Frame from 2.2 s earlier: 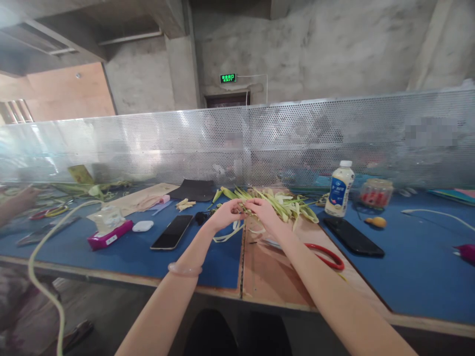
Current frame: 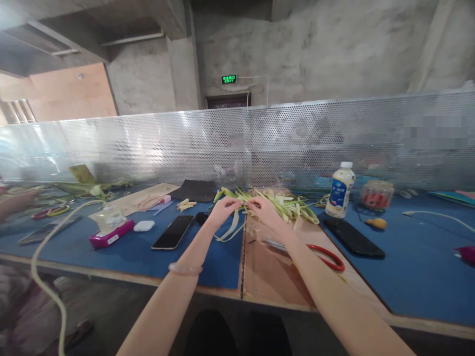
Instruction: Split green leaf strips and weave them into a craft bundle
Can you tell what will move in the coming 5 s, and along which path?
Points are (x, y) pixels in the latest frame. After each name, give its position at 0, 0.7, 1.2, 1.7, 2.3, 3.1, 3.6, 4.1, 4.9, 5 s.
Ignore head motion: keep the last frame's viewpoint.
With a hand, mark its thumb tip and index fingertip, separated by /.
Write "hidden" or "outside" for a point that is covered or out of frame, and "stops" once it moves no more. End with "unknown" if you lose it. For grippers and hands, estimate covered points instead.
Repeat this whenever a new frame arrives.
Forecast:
woven green leaf strip bundle: (243, 207) (236, 209) (232, 212) (233, 212) (240, 209) (244, 207) (245, 205) (248, 207) (246, 211) (247, 211)
left hand: (241, 204)/(241, 205) (237, 197)/(238, 200) (235, 195)/(232, 197) (236, 197)/(232, 199) (241, 200)/(243, 201) (245, 208)/(243, 209) (247, 209)/(246, 210) (247, 210)/(248, 211) (244, 204)/(247, 215) (245, 205)/(247, 216)
right hand: (247, 202)/(247, 206) (239, 209)/(240, 212) (236, 213)/(238, 218) (236, 215)/(240, 221) (241, 203)/(240, 207) (249, 199)/(251, 202) (250, 199)/(257, 205) (251, 198)/(259, 205) (252, 200)/(253, 202) (252, 201)/(252, 203)

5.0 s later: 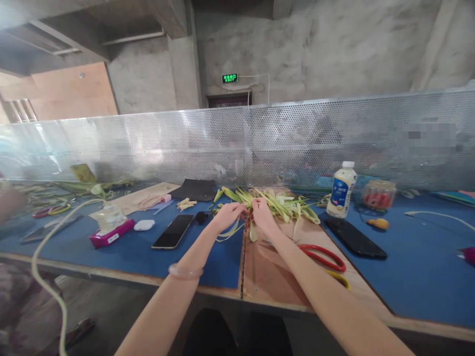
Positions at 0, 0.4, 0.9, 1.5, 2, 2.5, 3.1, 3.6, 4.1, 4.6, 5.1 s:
woven green leaf strip bundle: (247, 211) (244, 210) (239, 207) (243, 208) (237, 207) stops
left hand: (246, 205)/(248, 215) (243, 200)/(245, 213) (237, 194)/(234, 207) (246, 204)/(241, 210) (239, 198)/(238, 202) (238, 196)/(235, 202) (237, 198)/(234, 203) (240, 198)/(235, 204) (240, 199)/(233, 206) (241, 199)/(237, 204) (239, 198)/(235, 197)
right hand: (252, 200)/(253, 203) (254, 198)/(254, 202) (245, 200)/(245, 204) (245, 198)/(247, 206) (240, 208)/(243, 214) (242, 206)/(246, 213) (241, 209)/(243, 214) (243, 211)/(244, 215) (246, 213)/(245, 216) (244, 206)/(246, 213) (244, 208)/(244, 211)

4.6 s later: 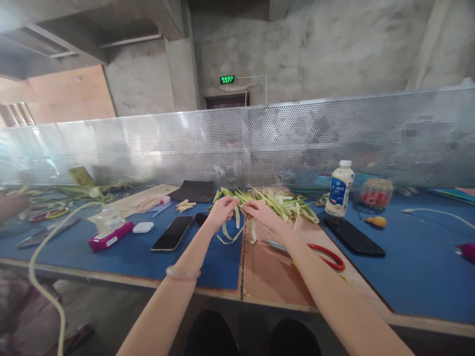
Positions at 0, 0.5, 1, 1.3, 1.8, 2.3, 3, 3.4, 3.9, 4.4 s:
left hand: (240, 200)/(236, 205) (237, 199)/(234, 198) (236, 197)/(232, 198) (236, 198)/(233, 199) (241, 205)/(241, 212) (249, 221)/(249, 222) (241, 209)/(239, 210) (241, 208)/(240, 211) (242, 211)/(238, 211) (241, 210)/(237, 207)
right hand: (242, 207)/(245, 213) (243, 209)/(243, 212) (242, 209)/(241, 212) (243, 208)/(242, 211) (247, 202)/(246, 206) (250, 203)/(250, 206) (244, 206)/(242, 211) (240, 210)/(239, 212) (242, 216)/(239, 212) (241, 211)/(239, 211)

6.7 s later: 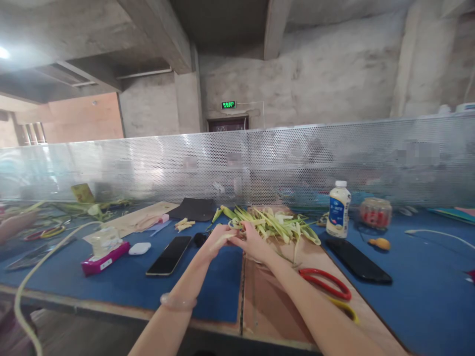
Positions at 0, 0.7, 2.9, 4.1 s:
right hand: (232, 239)/(238, 224) (236, 229)/(237, 228) (251, 224)/(248, 221) (247, 226)/(239, 221)

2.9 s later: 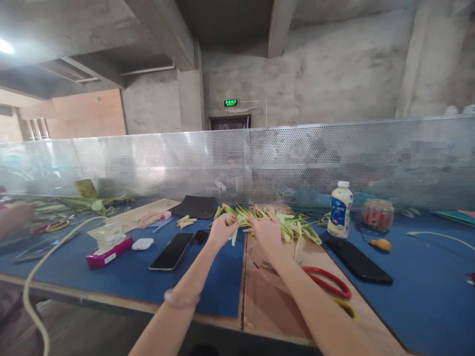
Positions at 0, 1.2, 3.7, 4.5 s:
right hand: (252, 222)/(249, 219) (249, 224)/(241, 219) (253, 223)/(254, 223) (256, 215)/(249, 206)

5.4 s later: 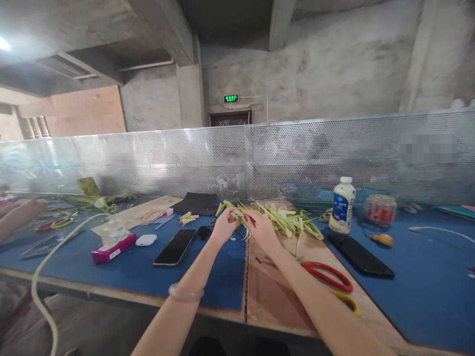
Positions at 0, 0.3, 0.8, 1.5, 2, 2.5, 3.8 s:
right hand: (249, 217)/(241, 212) (247, 219)/(239, 213) (248, 217)/(241, 212) (252, 213)/(247, 206) (258, 209)/(251, 220) (253, 217)/(246, 225) (274, 204)/(273, 214)

